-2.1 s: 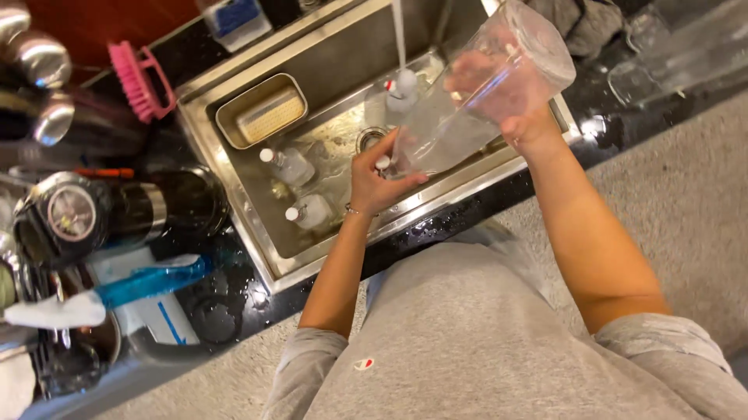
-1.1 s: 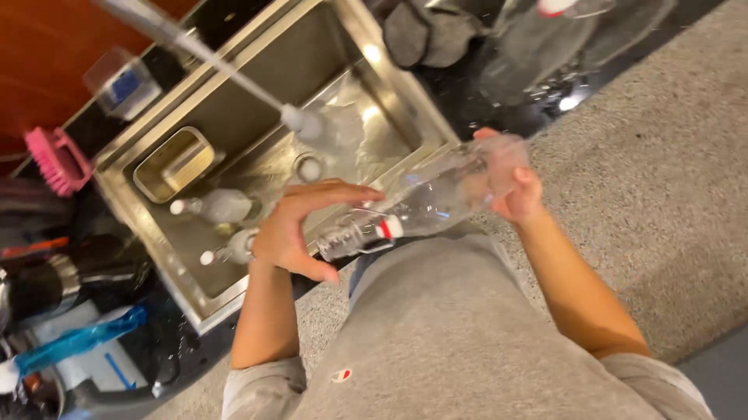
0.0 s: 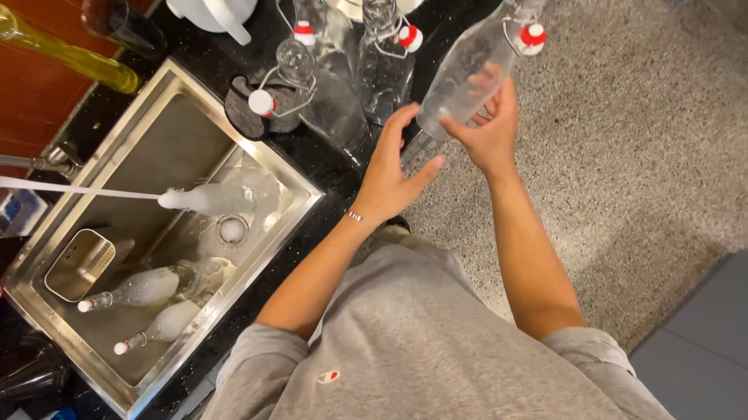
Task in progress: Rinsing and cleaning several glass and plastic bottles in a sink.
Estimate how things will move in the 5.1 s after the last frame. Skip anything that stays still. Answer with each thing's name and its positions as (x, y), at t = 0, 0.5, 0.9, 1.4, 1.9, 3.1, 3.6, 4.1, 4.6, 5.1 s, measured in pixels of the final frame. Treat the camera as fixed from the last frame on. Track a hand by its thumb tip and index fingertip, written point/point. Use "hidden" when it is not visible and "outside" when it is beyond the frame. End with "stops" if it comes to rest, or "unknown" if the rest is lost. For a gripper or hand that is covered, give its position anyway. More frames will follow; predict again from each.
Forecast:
clear swing-top glass bottle: (471, 72) (457, 24) outside hidden hidden hidden hidden hidden hidden hidden
clear swing-top glass bottle: (214, 198) (214, 198) (214, 198) (214, 198) (251, 186) (196, 285) (165, 267) (216, 221) (266, 184) (281, 188)
clear swing-top glass bottle: (146, 287) (146, 287) (146, 287) (146, 287) (146, 287) (146, 287) (146, 287) (146, 287) (185, 307) (212, 292)
left hand: (440, 163)/(412, 107) (405, 158)/(385, 126) (370, 181)/(359, 164) (255, 261)/(252, 250) (232, 306)/(234, 300) (150, 319)/(153, 302) (136, 294)/(98, 299) (188, 269)/(139, 258) (160, 306)/(125, 327) (197, 285)/(182, 282)
right hand: (439, 124)/(485, 67) (435, 72)/(474, 6) (432, 69)/outside (286, 222)/(285, 222) (238, 217)/(233, 193) (202, 249)/(200, 241) (230, 287)/(208, 251) (245, 260)/(229, 235) (259, 239)/(250, 211) (272, 244)/(272, 216)

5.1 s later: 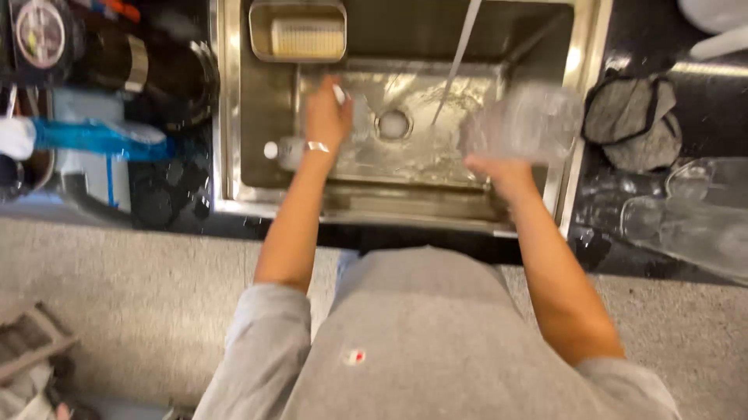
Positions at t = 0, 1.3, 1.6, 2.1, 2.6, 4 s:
clear swing-top glass bottle: (522, 128) (595, 118) (604, 115) (589, 117) (583, 119) (596, 111)
clear swing-top glass bottle: (339, 113) (470, 109) (462, 114) (454, 124) (461, 125) (450, 106)
left hand: (350, 98)/(342, 79) (467, 120)/(482, 94) (468, 126)/(475, 100) (440, 126)/(460, 110) (458, 133)/(468, 113) (457, 111)/(448, 80)
right hand: (468, 160)/(483, 135) (522, 158)/(526, 125) (535, 152)/(536, 114) (527, 157)/(532, 122) (528, 158)/(531, 127) (544, 147)/(547, 112)

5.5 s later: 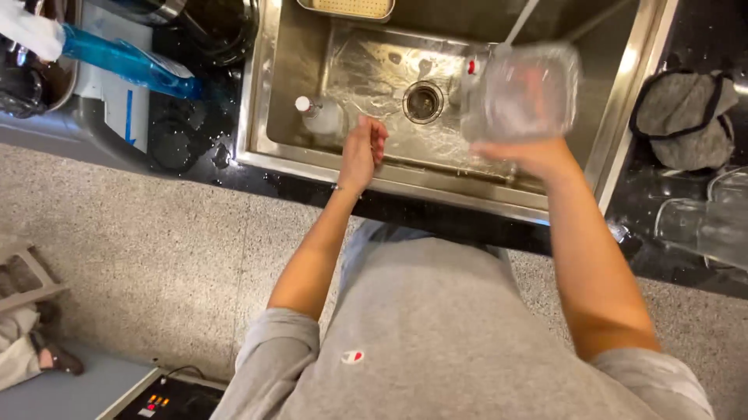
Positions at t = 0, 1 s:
clear swing-top glass bottle: (520, 96) (511, 53)
left hand: (363, 114)/(384, 135) (379, 125)/(390, 133)
right hand: (476, 145)/(507, 63) (462, 125)/(481, 50)

